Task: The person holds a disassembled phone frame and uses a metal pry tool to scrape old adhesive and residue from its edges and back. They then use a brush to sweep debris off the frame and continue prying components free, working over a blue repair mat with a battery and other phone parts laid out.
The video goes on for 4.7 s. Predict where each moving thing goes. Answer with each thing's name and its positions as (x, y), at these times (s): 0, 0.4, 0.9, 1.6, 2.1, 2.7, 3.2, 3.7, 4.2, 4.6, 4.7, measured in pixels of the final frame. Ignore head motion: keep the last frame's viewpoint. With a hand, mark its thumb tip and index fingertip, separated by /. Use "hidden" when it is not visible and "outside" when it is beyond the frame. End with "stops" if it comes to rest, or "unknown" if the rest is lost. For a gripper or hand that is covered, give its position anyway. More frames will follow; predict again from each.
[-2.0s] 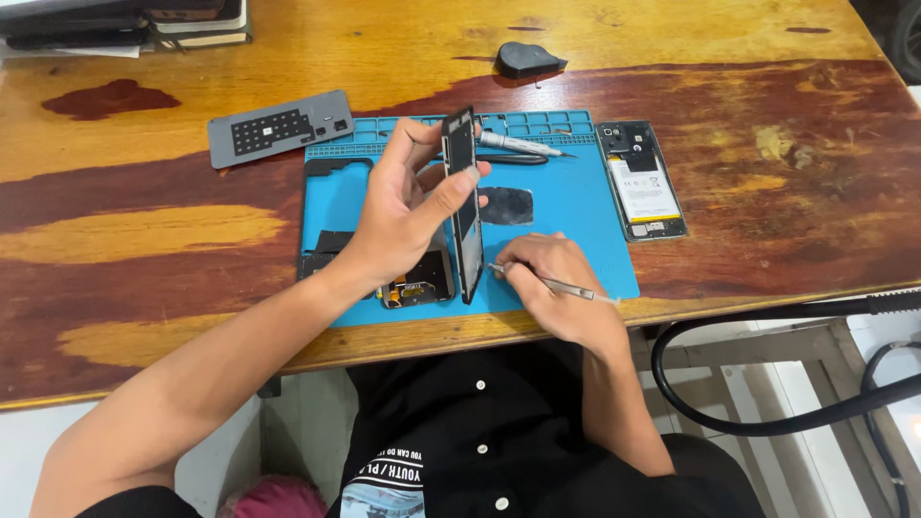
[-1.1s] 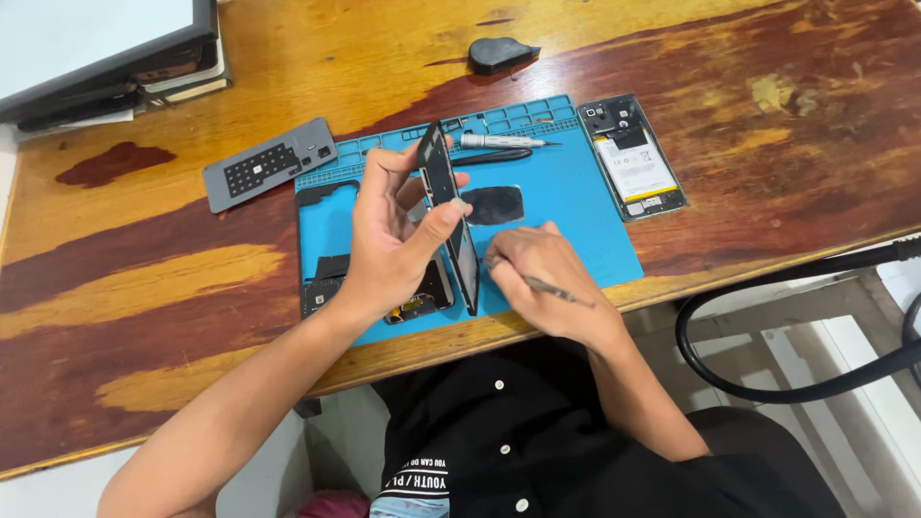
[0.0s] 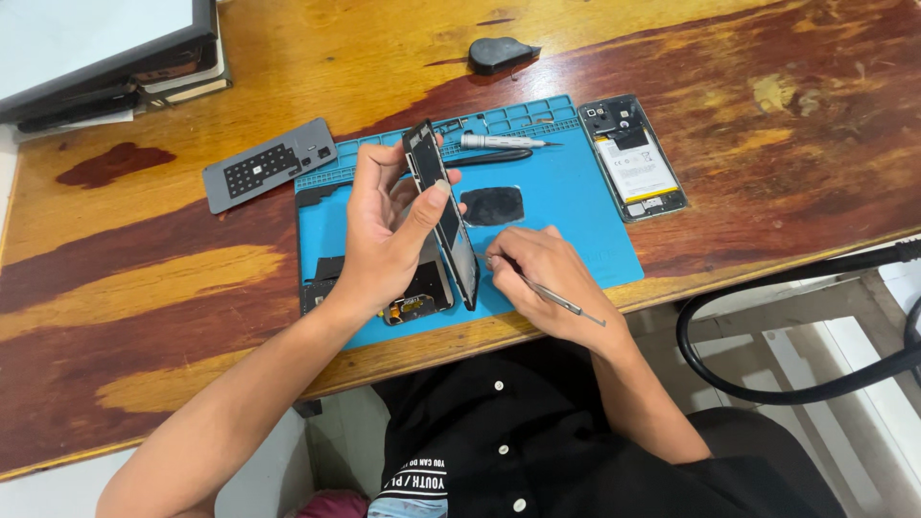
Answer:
black and silver phone frame: (442, 216) (419, 196) (442, 179) (474, 137) (499, 99) (517, 51) (499, 37) (480, 32) (475, 38) (482, 31) (481, 29)
metal pry tool: (550, 294) (524, 273) (544, 258) (553, 207) (572, 164) (599, 123) (576, 90) (558, 107) (556, 127) (566, 115) (566, 106)
left hand: (441, 191)/(422, 161) (418, 172)/(401, 144) (441, 154)/(426, 128) (475, 116)/(464, 93) (506, 80)/(489, 52) (525, 28)/outside (508, 14)/outside (485, 0)/outside (480, 13)/outside (483, 4)/outside (482, 0)/outside
right hand: (495, 266)/(496, 267) (471, 248)/(476, 249) (491, 232)/(494, 232) (503, 171)/(506, 168) (523, 128)/(524, 123) (543, 92)/(541, 87) (524, 65)/(524, 64) (511, 84)/(511, 82) (506, 106)/(508, 107) (509, 93)/(516, 95) (509, 81)/(515, 84)

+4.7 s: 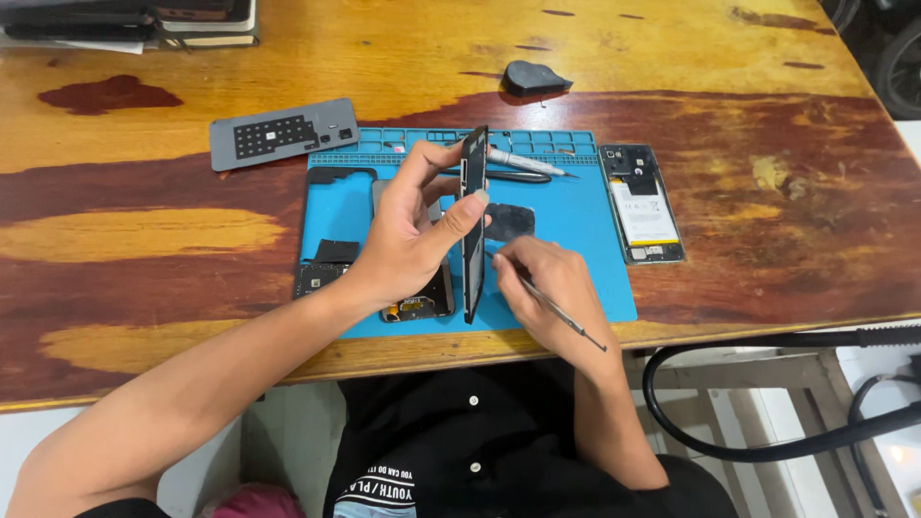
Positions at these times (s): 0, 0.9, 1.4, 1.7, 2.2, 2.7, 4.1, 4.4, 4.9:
black and silver phone frame: (475, 224) (485, 245) (488, 244) (494, 247) (503, 249) (515, 232) (503, 233) (501, 232) (499, 213)
metal pry tool: (551, 305) (566, 249) (569, 246) (574, 244) (579, 246) (590, 237) (572, 242) (564, 254) (545, 261)
left hand: (482, 201)/(471, 174) (475, 172)/(514, 185) (480, 169)/(521, 183) (494, 182)/(526, 194) (494, 187)/(521, 198) (507, 217)/(522, 187) (488, 235)/(500, 177) (491, 232)/(500, 177) (485, 211)/(499, 166)
right hand: (495, 260)/(502, 260) (546, 216)/(538, 178) (548, 217)/(540, 179) (555, 222)/(547, 184) (559, 225)/(547, 189) (570, 230)/(564, 199) (567, 232)/(527, 238) (559, 244)/(521, 254) (523, 264)/(495, 280)

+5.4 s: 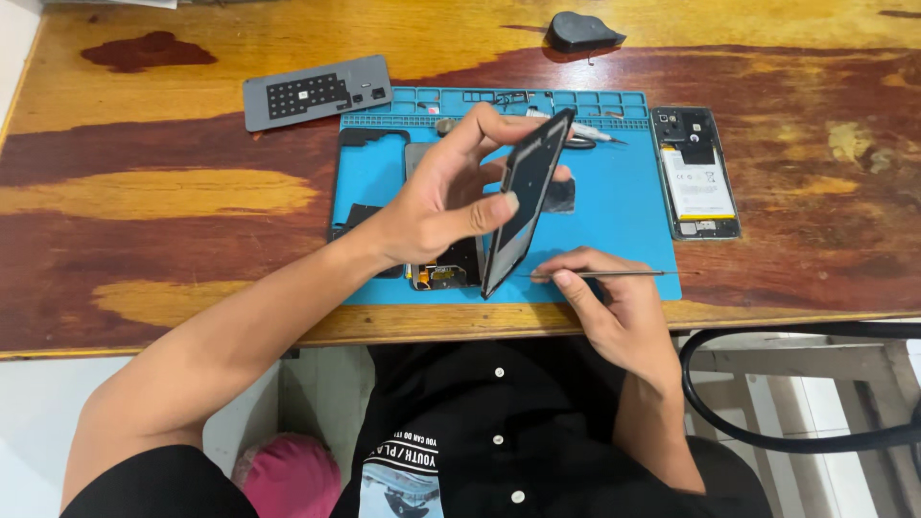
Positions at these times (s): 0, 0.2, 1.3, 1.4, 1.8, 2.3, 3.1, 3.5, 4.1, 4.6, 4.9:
black and silver phone frame: (524, 201) (531, 197) (533, 171) (534, 171) (530, 167) (523, 167) (528, 160) (526, 155) (525, 150) stops
metal pry tool: (607, 273) (606, 282) (595, 257) (594, 260) (587, 263) (559, 265) (588, 213) (586, 196) (580, 203) (591, 191) (589, 185)
left hand: (513, 209)/(525, 156) (524, 242)/(523, 170) (530, 241)/(523, 160) (530, 241)/(523, 163) (527, 239)/(519, 159) (518, 232)/(508, 158) (524, 223)/(512, 149) (523, 217)/(512, 146) (524, 209)/(513, 136) stops
right hand: (557, 270)/(542, 270) (557, 272)/(548, 262) (548, 243)/(542, 232) (546, 244)/(542, 233) (540, 245)/(536, 231) (528, 236)/(527, 223) (545, 199)/(533, 208) (549, 193)/(532, 205) (545, 199)/(528, 218) (551, 187)/(532, 204) (553, 183)/(534, 202)

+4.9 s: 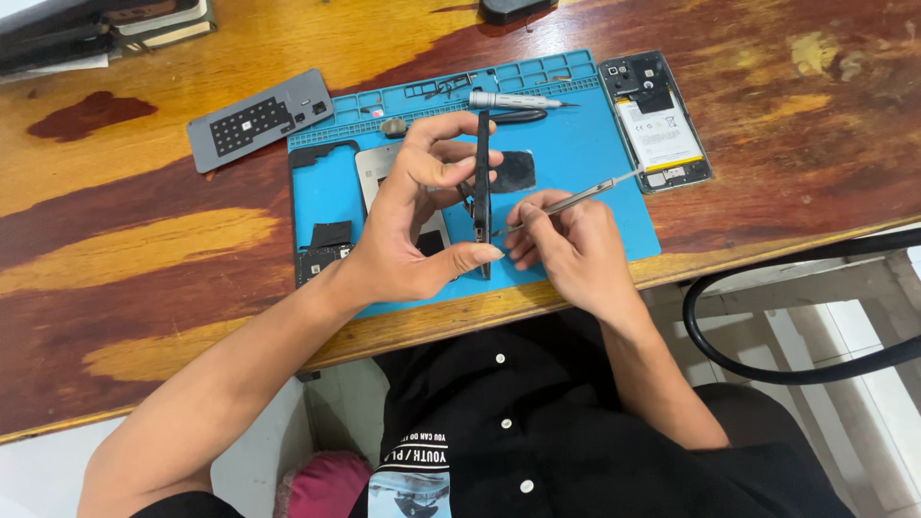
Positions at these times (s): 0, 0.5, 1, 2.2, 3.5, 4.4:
black and silver phone frame: (482, 193) (482, 190) (479, 186) (442, 151) (448, 152) (461, 146)
left hand: (493, 261)/(466, 186) (493, 259)/(466, 181) (492, 247)/(462, 170) (438, 139)/(408, 93) (440, 139)/(408, 99) (451, 137)/(421, 96)
right hand: (528, 207)/(512, 229) (525, 202)/(511, 220) (522, 188)/(508, 203) (512, 197)/(498, 184) (520, 202)/(503, 192) (517, 177)/(507, 169)

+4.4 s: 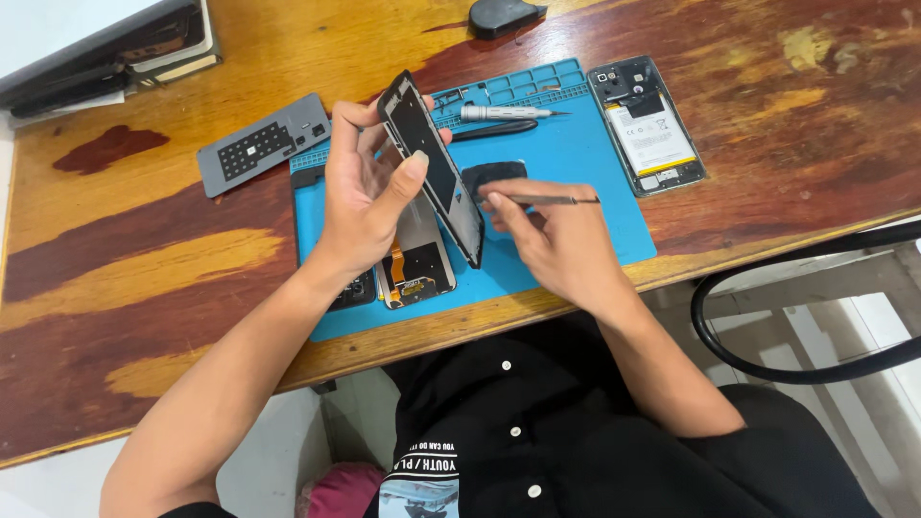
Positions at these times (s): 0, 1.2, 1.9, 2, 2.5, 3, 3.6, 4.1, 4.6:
metal pry tool: (540, 200) (528, 122) (532, 163) (540, 143) (529, 143) (532, 142) (505, 177) (494, 159) (504, 149)
left hand: (423, 161)/(394, 123) (443, 188)/(417, 134) (446, 183)/(423, 128) (447, 180)/(424, 128) (444, 167)/(419, 114) (451, 162)/(419, 111) (376, 87)/(455, 99) (393, 113)/(448, 99) (402, 125)/(448, 114)
right hand: (494, 195)/(485, 187) (473, 124)/(466, 118) (484, 165)/(478, 165) (490, 151)/(484, 152) (490, 159)/(488, 165) (485, 161)/(483, 164) (482, 159)/(458, 99) (485, 144)/(458, 93) (500, 149)/(484, 111)

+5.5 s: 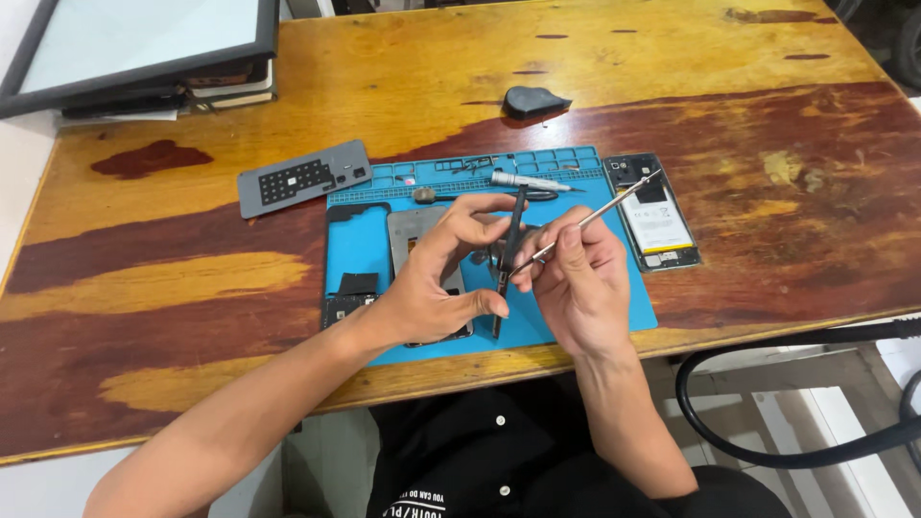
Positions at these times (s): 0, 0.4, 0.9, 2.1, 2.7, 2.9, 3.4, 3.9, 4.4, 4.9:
metal pry tool: (583, 223) (579, 251) (590, 259) (584, 278) (582, 293) (580, 295) (556, 304) (550, 319) (560, 301) (557, 288)
left hand: (500, 315)/(504, 232) (501, 298)/(500, 223) (506, 295)/(494, 230) (506, 287)/(489, 229) (506, 278)/(487, 226) (506, 281)/(484, 232) (508, 292)/(493, 232) (506, 298)/(500, 234) (512, 308)/(497, 244) (518, 316)/(507, 249)
right hand: (575, 229)/(551, 243) (564, 260)/(544, 266) (555, 278)/(541, 286) (561, 287)/(540, 292) (543, 303)/(530, 306) (537, 309)/(527, 318) (519, 321)/(513, 326) (515, 325)/(510, 327) (521, 322)/(515, 324) (524, 314)/(514, 311)

